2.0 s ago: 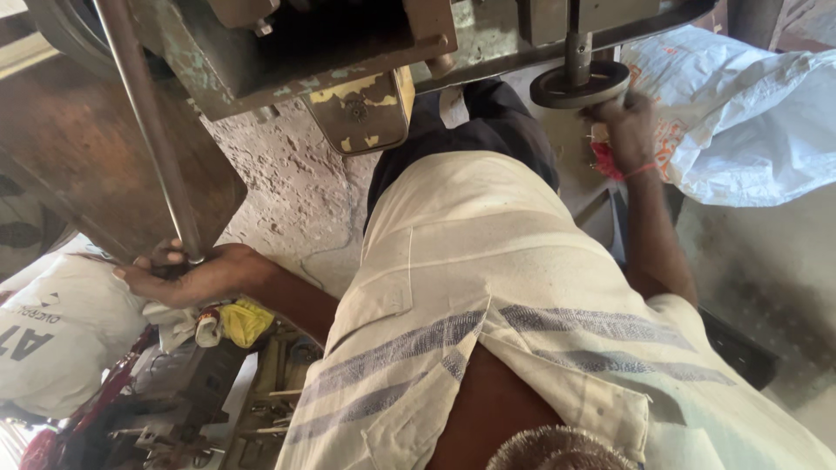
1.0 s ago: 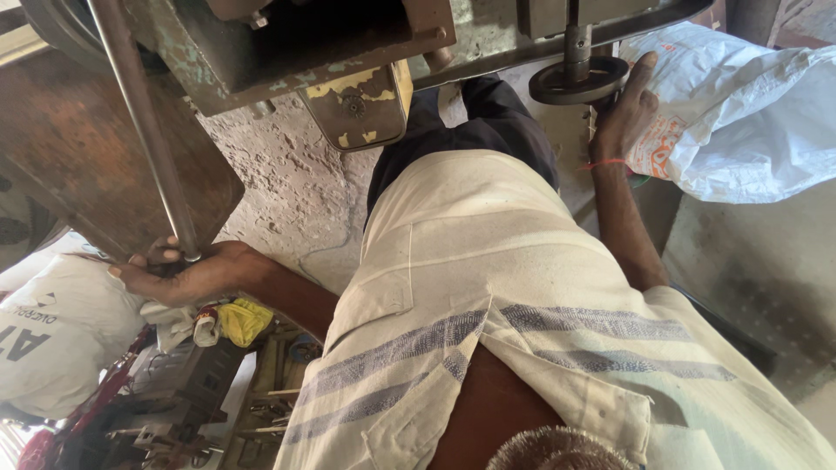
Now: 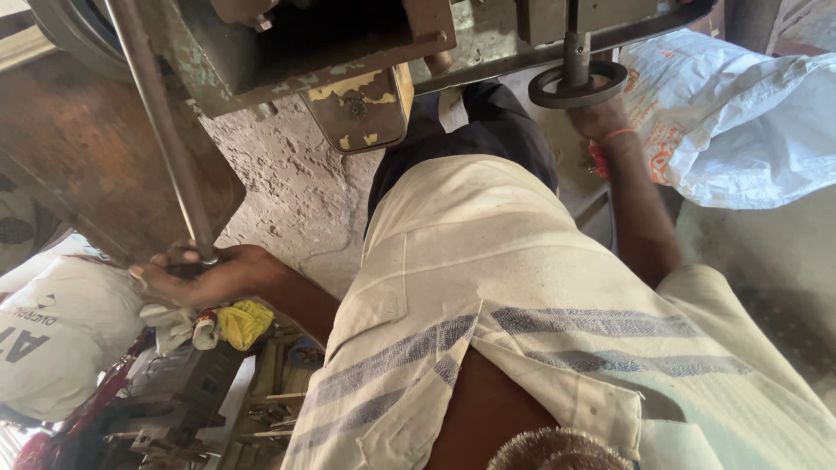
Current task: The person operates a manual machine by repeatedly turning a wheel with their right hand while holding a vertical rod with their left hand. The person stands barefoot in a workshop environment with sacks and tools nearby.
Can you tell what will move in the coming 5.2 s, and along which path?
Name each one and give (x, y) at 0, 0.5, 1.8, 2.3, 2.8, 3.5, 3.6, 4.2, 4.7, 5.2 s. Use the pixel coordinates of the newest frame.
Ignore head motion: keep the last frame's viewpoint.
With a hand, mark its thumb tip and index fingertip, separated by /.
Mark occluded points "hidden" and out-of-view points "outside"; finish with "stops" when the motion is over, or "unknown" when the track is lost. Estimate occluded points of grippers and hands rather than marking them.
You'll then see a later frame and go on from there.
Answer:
left hand: (144, 277)/(144, 261) (124, 278)/(133, 261) (130, 276)/(132, 257) (132, 277)/(142, 260) (127, 275)/(130, 259) (133, 275)/(140, 259) (132, 274)/(141, 258) (147, 271)/(147, 256) (131, 273)/(133, 255) (127, 277)/(131, 260)
right hand: (558, 94)/(552, 85) (554, 104)/(555, 92) (589, 113)/(575, 110) (552, 110)/(554, 106) (555, 99)/(552, 106) (609, 85)/(584, 90) (559, 99)/(554, 97) (557, 111)/(553, 102) (586, 103)/(575, 95) (636, 80)/(596, 92)

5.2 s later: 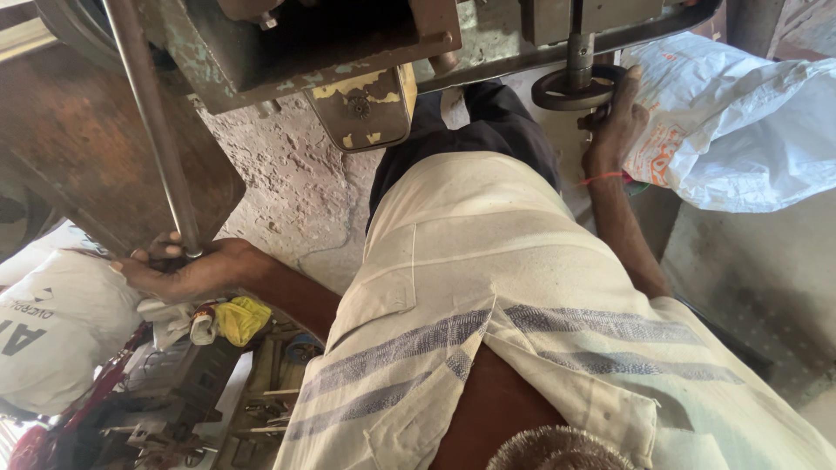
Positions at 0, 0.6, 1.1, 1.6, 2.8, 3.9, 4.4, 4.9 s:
right hand: (636, 82)/(596, 93) (573, 91)/(558, 118) (560, 132)/(546, 133) (551, 120)/(547, 127) (598, 88)/(574, 99) (570, 113)/(561, 96) (610, 85)/(581, 103) (655, 72)/(604, 98)

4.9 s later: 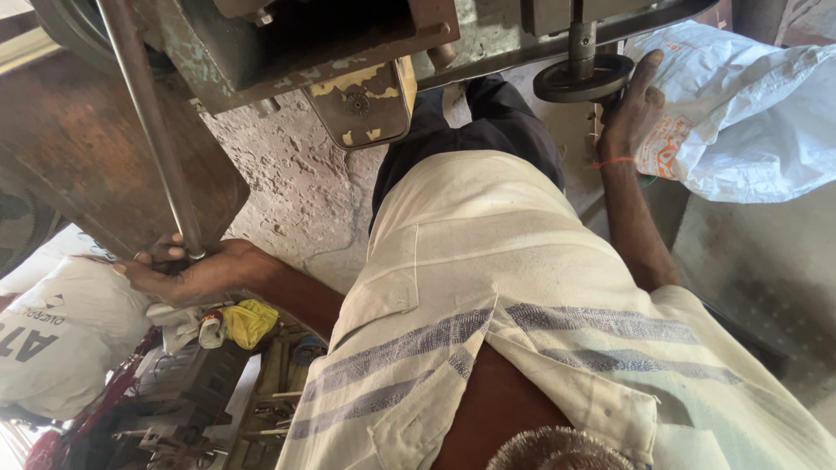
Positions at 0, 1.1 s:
right hand: (658, 61)/(607, 90) (544, 104)/(539, 94)

